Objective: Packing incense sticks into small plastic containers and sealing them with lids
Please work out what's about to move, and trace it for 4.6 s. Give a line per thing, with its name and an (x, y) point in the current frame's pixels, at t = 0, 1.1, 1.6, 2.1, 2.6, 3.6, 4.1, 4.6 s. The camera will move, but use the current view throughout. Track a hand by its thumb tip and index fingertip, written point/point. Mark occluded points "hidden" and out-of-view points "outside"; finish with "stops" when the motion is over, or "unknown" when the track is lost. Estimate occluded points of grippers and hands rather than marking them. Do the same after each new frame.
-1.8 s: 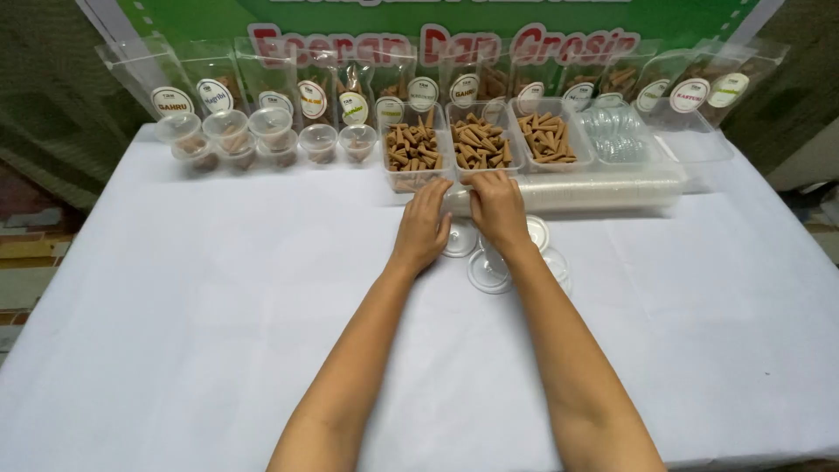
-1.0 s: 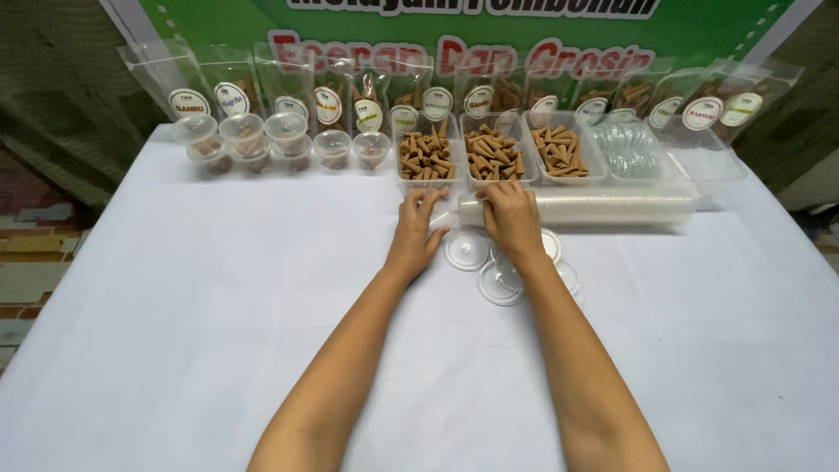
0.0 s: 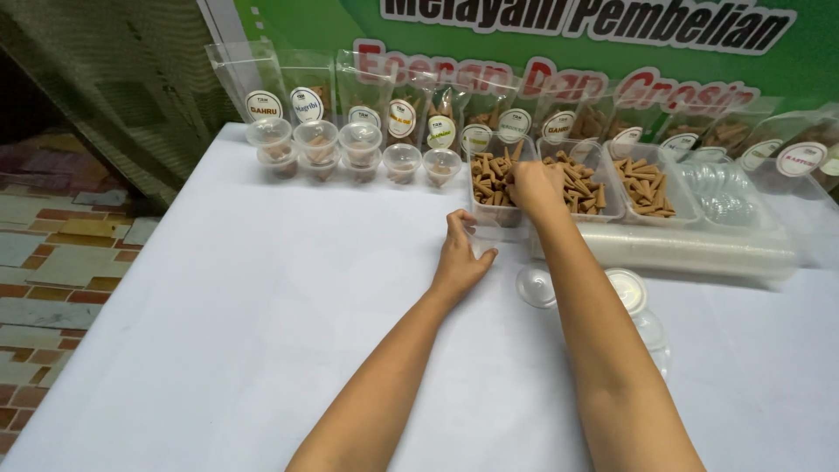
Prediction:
right hand: (515, 184)/(513, 184) (481, 241)/(477, 236) (514, 185)/(509, 185) (503, 186)/(507, 200) (499, 187)/(505, 203) (499, 184)/(499, 190) (487, 189)/(490, 206) (503, 218)/(498, 217)

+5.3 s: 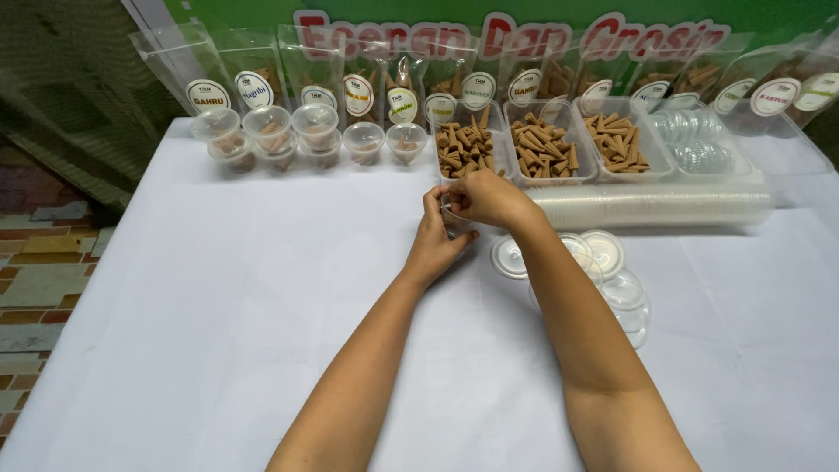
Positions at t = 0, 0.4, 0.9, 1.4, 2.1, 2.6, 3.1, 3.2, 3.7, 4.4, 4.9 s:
brown incense cone: hidden hidden hidden hidden (463, 174) (463, 179) (452, 204) (452, 205) hidden hidden hidden
right hand: (462, 214)/(461, 211) (479, 147)/(479, 156) (457, 164)/(464, 181) (451, 167)/(459, 186) (471, 177)/(466, 175) (472, 182)/(468, 178) (462, 217)/(455, 212) (463, 217)/(456, 211) (467, 181)/(463, 181) (461, 164)/(475, 192) (462, 187)/(462, 175)

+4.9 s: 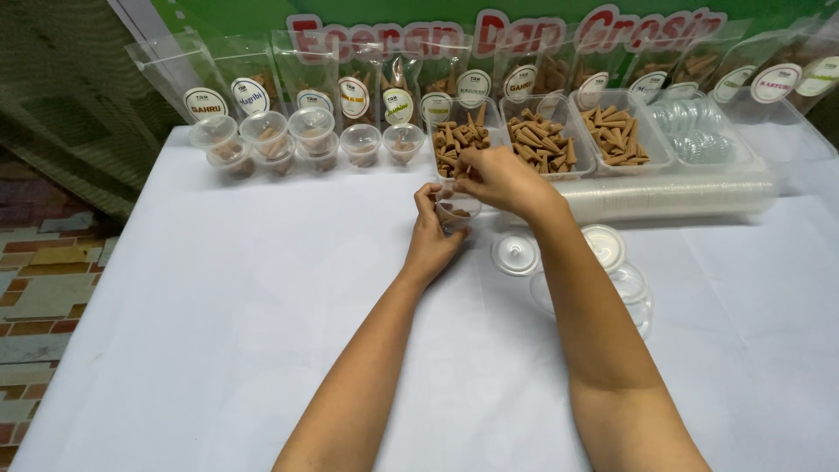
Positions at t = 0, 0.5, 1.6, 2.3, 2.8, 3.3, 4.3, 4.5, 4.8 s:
small clear plastic cup: (455, 211) (454, 215) (451, 251) (458, 261) (477, 269) (459, 253) (441, 252) stops
round clear plastic lid: (515, 252) (515, 252) hidden (499, 248) (479, 255) (460, 246) (441, 247) stops
brown incense cone: (458, 185) (450, 202) hidden hidden hidden hidden hidden hidden hidden
left hand: (470, 231)/(443, 190) (471, 233)/(444, 190) (468, 274)/(435, 231) (472, 286)/(443, 236) (485, 294)/(475, 257) (471, 254)/(452, 240) (430, 234)/(426, 228) (426, 233)/(425, 229) (431, 233)/(433, 231)
right hand: (458, 186)/(458, 174) (454, 204)/(456, 200) (517, 242)/(512, 238) (513, 225)/(514, 222) (488, 234)/(480, 233) (482, 229)/(469, 227) (458, 238)/(456, 227) stops

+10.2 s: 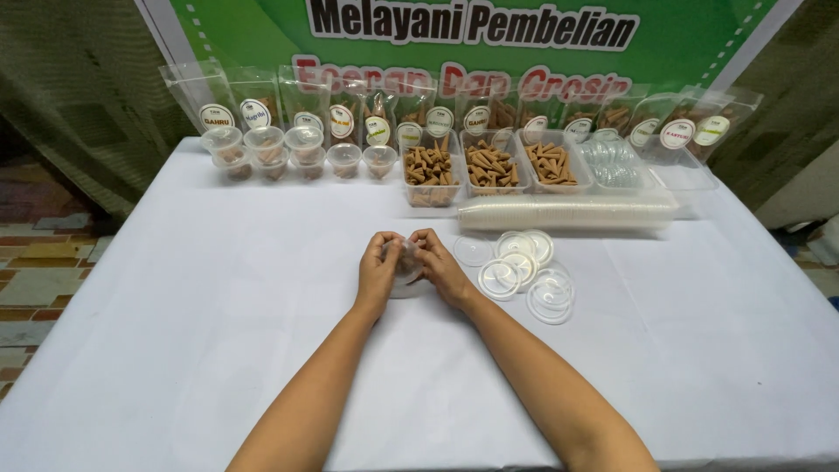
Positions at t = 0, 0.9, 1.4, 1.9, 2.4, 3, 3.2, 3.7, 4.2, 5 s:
right hand: (414, 249)/(410, 241) (417, 248)/(414, 236) (420, 243)/(418, 233) (417, 247)/(414, 237) (416, 250)/(413, 241) (420, 243)/(419, 235) (419, 243)/(418, 234) (415, 248)/(412, 238) (419, 247)/(416, 239) (427, 237)/(425, 230)

